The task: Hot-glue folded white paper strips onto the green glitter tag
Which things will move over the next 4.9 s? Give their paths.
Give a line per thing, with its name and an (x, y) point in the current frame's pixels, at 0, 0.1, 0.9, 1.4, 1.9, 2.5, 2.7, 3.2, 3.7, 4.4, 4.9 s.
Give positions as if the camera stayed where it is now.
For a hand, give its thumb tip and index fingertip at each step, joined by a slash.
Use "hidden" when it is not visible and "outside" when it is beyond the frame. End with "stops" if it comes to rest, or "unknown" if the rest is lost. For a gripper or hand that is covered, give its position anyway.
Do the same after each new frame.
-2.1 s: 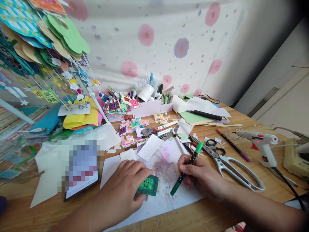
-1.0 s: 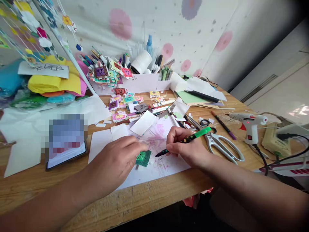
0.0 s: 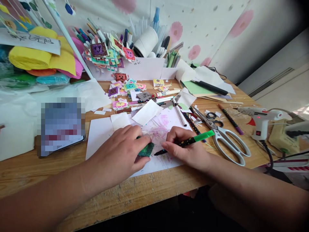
right hand: (161, 145)/(173, 150) (161, 146)/(173, 150) (162, 143)/(173, 148) (163, 142)/(174, 147) (164, 139)/(175, 145) (164, 140)/(175, 145) (163, 140)/(174, 146) (162, 143)/(174, 148) (161, 144)/(173, 149) (161, 143)/(173, 148) (163, 139)/(174, 146)

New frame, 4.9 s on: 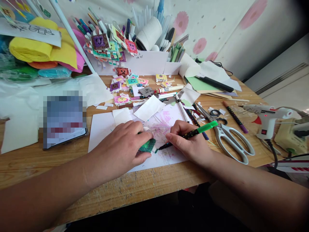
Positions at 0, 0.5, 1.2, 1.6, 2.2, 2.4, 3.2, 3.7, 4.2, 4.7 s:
black and green marker: (188, 136) (196, 127) (204, 144) (190, 153) (188, 152) (188, 152) (188, 149) (189, 149) (189, 148) (181, 156)
left hand: (148, 152)/(150, 141) (142, 146)/(149, 124) (137, 149)/(132, 137) (138, 149)/(132, 140) (139, 148)/(132, 140) (138, 149)/(131, 141) (138, 149)/(131, 140) (138, 149)/(132, 141) stops
right hand: (165, 135)/(176, 142) (178, 122)/(185, 130) (186, 139)/(187, 145) (170, 150)/(178, 155) (168, 150)/(177, 155) (169, 149)/(177, 154) (170, 146)/(178, 152) (170, 145)/(179, 150) (171, 144)/(179, 150) (162, 153)/(171, 159)

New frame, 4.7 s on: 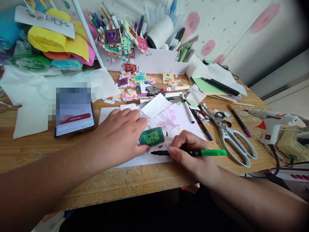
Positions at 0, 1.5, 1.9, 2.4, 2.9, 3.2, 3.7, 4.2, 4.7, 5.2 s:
black and green marker: (189, 153) (188, 151) (194, 147) (201, 139) (199, 141) (198, 142) (184, 153) (183, 154) (183, 152) (187, 154)
left hand: (147, 144)/(138, 135) (147, 145)/(139, 134) (147, 144)/(139, 134) (136, 140)/(145, 121) (136, 141)/(152, 124) (141, 144)/(148, 124) (143, 142)/(140, 125) (143, 142)/(139, 126) (142, 141)/(139, 126) (143, 145)/(140, 127)
right hand: (170, 149)/(178, 155) (169, 147)/(177, 153) (176, 142)/(183, 148) (187, 133)/(193, 140) (183, 136)/(190, 142) (181, 138)/(187, 144) (165, 150)/(174, 155) (164, 151)/(172, 156) (165, 150)/(173, 154) (166, 148)/(172, 156)

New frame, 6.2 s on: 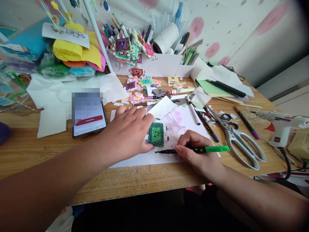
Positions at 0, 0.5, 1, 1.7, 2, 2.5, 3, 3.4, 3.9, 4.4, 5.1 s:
green glitter tag: (156, 134) (156, 134) (157, 137) (157, 137) (157, 137) (156, 134) (140, 91) (148, 48) stops
black and green marker: (193, 150) (193, 147) (222, 130) (194, 144) (187, 153) (184, 124) (180, 124) stops
dark green marker cap: hidden hidden (138, 114) (154, 136) (151, 138) (176, 107) (174, 110) stops
left hand: (152, 143)/(148, 128) (152, 144)/(148, 128) (150, 127)/(152, 116) (160, 147)/(175, 138) (157, 146)/(165, 129) (144, 132)/(138, 135) (139, 76)/(133, 79) (153, 32)/(150, 28) unknown
right hand: (176, 146)/(184, 152) (176, 144)/(184, 150) (210, 128)/(213, 131) (201, 147)/(199, 148) (183, 153)/(182, 156) (193, 130)/(179, 125) (222, 142)/(200, 132) (226, 149)/(204, 137) (220, 147)/(201, 138) (219, 152)/(200, 144) (94, 136)/(88, 138)

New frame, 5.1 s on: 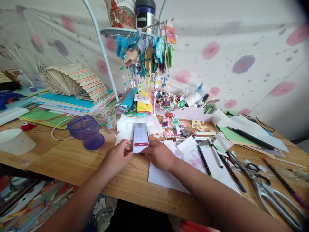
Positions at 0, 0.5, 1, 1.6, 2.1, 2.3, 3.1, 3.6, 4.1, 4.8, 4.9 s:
smartphone: (141, 139) (141, 139) (152, 134) (197, 131) (167, 135) (158, 136) (155, 139) stops
left hand: (131, 152)/(131, 147) (134, 152)/(132, 142) (152, 151)/(147, 140) (191, 150)/(191, 140) (156, 116)/(155, 118) (148, 115)/(150, 123) (147, 122)/(145, 125) stops
right hand: (147, 155)/(141, 155) (144, 133)/(147, 133) (151, 134)/(157, 130) (201, 133)/(200, 127) (172, 128)/(168, 130) (161, 130)/(158, 135) (165, 129)/(160, 128) (161, 128)/(155, 126) (162, 129)/(157, 126) (168, 136)/(164, 136) (170, 140)/(166, 141)

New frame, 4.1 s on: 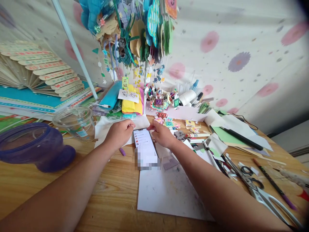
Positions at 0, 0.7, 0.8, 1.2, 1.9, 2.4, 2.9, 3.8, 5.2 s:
left hand: (133, 125)/(135, 129) (133, 126)/(135, 129) (134, 126)/(136, 130) (135, 128)/(137, 130) (135, 128)/(137, 131) (132, 126)/(135, 128) (131, 123)/(134, 125) (132, 125)/(134, 126) (132, 131)/(135, 131)
right hand: (155, 133)/(148, 130) (162, 143)/(158, 144) (165, 149)/(160, 151) (162, 153)/(156, 154) (163, 151)/(156, 151) (163, 151)/(157, 152) (151, 136)/(145, 133) (158, 140)/(153, 138) (159, 162)/(159, 157)

